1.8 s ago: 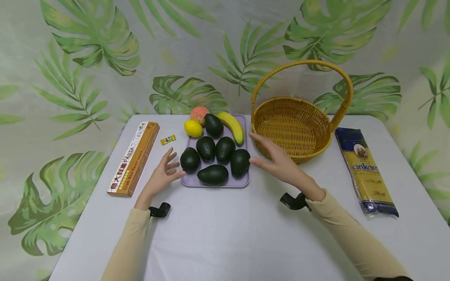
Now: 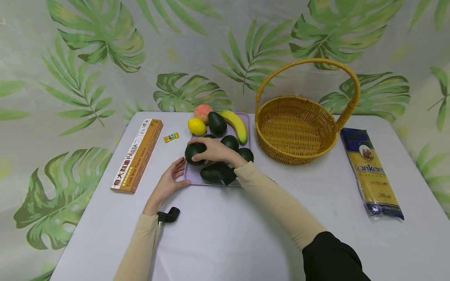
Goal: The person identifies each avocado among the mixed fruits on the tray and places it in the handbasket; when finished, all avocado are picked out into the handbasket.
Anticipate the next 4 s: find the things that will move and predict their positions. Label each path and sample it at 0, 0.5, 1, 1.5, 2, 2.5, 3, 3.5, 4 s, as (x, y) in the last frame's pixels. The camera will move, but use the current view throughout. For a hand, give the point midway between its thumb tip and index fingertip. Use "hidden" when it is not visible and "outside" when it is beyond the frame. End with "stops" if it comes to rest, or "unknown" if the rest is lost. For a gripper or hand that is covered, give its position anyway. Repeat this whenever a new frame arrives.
dark green avocado: (195, 154) (212, 142) (246, 132) (292, 118) (294, 112) (284, 116) (275, 118) stops
right hand: (193, 151) (215, 139) (251, 128) (295, 115) (297, 107) (284, 110) (281, 114) (291, 110) (273, 125)

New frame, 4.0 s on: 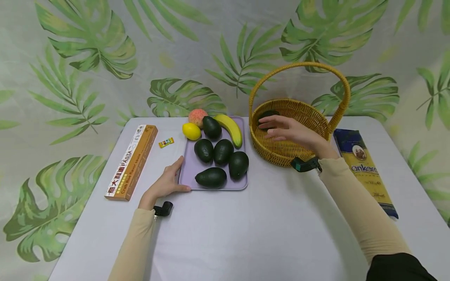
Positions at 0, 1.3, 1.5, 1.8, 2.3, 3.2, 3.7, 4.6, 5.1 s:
dark green avocado: (211, 177) (210, 179) (209, 178) (210, 176) (230, 158) (296, 113) (292, 110) (287, 120) (287, 119)
right hand: (267, 127) (213, 186) (213, 186) (212, 182) (229, 157) (298, 106) (293, 102) (293, 113) (291, 109)

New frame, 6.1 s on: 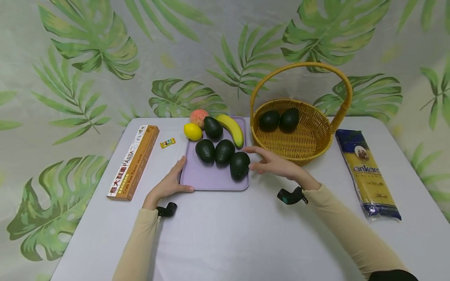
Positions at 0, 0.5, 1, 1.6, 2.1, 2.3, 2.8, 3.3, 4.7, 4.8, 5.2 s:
dark green avocado: (239, 165) (239, 166) (240, 166) (262, 149) (305, 125) (307, 124) (307, 123) (306, 131) stops
right hand: (249, 158) (238, 160) (238, 161) (268, 143) (307, 120) (308, 118) (305, 118) (305, 125) (260, 151) (253, 154) (235, 149)

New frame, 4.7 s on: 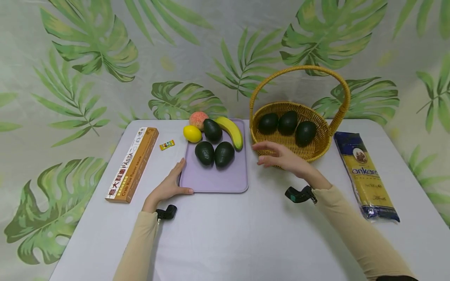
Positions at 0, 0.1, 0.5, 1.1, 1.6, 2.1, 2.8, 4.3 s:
dark green avocado: (224, 155) (224, 155) (224, 155) (224, 155) (232, 153) (272, 133) (285, 131) (265, 139)
right hand: (259, 153) (253, 156) (235, 151) (223, 148) (233, 147) (275, 126) (284, 124) (273, 128)

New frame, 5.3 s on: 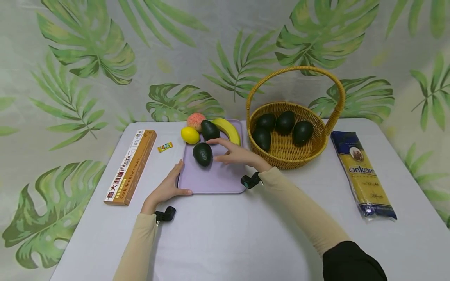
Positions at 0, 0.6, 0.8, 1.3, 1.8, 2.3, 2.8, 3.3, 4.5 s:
dark green avocado: (202, 155) (202, 155) (203, 155) (224, 145) (280, 137) (290, 137) (281, 140) stops
right hand: (213, 151) (199, 151) (199, 152) (223, 142) (278, 133) (288, 134) (282, 135) (286, 131) (220, 135)

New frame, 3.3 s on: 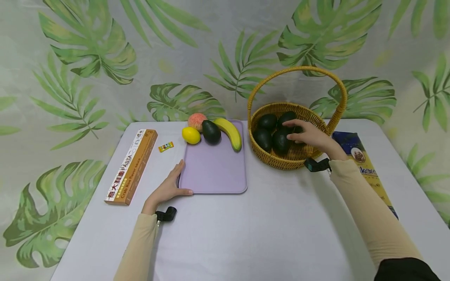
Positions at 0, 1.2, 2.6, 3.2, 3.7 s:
dark green avocado: (212, 132) (212, 132) (214, 130) (262, 136) (304, 138)
right hand: (287, 131) (221, 135) (211, 128) (261, 133) (304, 132)

